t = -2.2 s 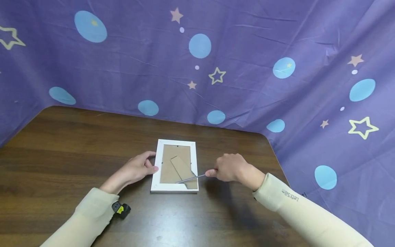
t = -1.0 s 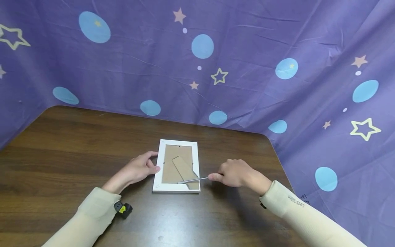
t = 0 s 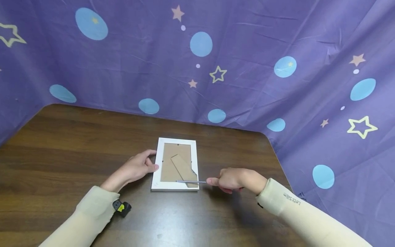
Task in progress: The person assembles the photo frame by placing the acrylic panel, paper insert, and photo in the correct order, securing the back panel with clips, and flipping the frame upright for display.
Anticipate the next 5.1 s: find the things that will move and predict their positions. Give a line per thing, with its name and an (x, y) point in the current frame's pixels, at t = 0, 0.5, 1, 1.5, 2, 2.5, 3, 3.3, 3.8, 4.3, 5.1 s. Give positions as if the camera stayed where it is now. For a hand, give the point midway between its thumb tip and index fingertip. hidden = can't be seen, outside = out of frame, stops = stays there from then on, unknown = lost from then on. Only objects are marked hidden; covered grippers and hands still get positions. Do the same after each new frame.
screwdriver with black and yellow handle: (210, 182) (209, 182) (209, 185) (221, 166) (223, 169) (222, 169) (222, 165) (221, 162) (219, 160) (218, 155) (211, 149)
right hand: (213, 187) (213, 187) (213, 189) (222, 172) (224, 174) (222, 173) (222, 169) (223, 166) (221, 162) (218, 157) (208, 150)

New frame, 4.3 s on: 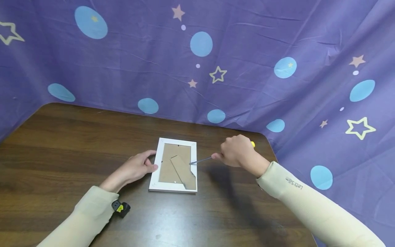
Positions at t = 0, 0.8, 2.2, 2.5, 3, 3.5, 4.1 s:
screwdriver with black and yellow handle: (217, 156) (210, 150) (218, 160) (216, 158) (217, 162) (220, 148) (229, 146)
right hand: (217, 157) (207, 150) (219, 165) (215, 160) (217, 165) (219, 155) (225, 148)

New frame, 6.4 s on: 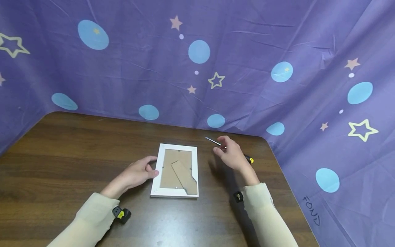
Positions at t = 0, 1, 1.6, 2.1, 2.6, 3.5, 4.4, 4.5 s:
white wooden photo frame: (177, 170) (177, 170) (175, 170) (174, 166) (174, 160) (168, 152) (165, 149) (165, 149)
left hand: (153, 165) (153, 165) (152, 165) (153, 162) (156, 158) (152, 149) (160, 150) (163, 152)
right hand: (211, 145) (186, 169) (185, 170) (183, 169) (182, 167) (190, 151) (194, 143) (194, 143)

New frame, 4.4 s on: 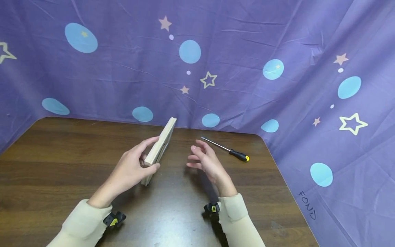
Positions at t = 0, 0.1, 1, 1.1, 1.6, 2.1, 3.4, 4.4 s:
white wooden photo frame: (159, 151) (160, 151) (173, 160) (173, 162) (172, 165) (172, 167) (170, 168) (171, 164)
left hand: (155, 152) (158, 154) (173, 175) (174, 176) (176, 183) (162, 174) (147, 177) (150, 175)
right hand: (189, 144) (189, 143) (188, 144) (189, 144) (188, 151) (188, 152) (185, 158) (185, 156)

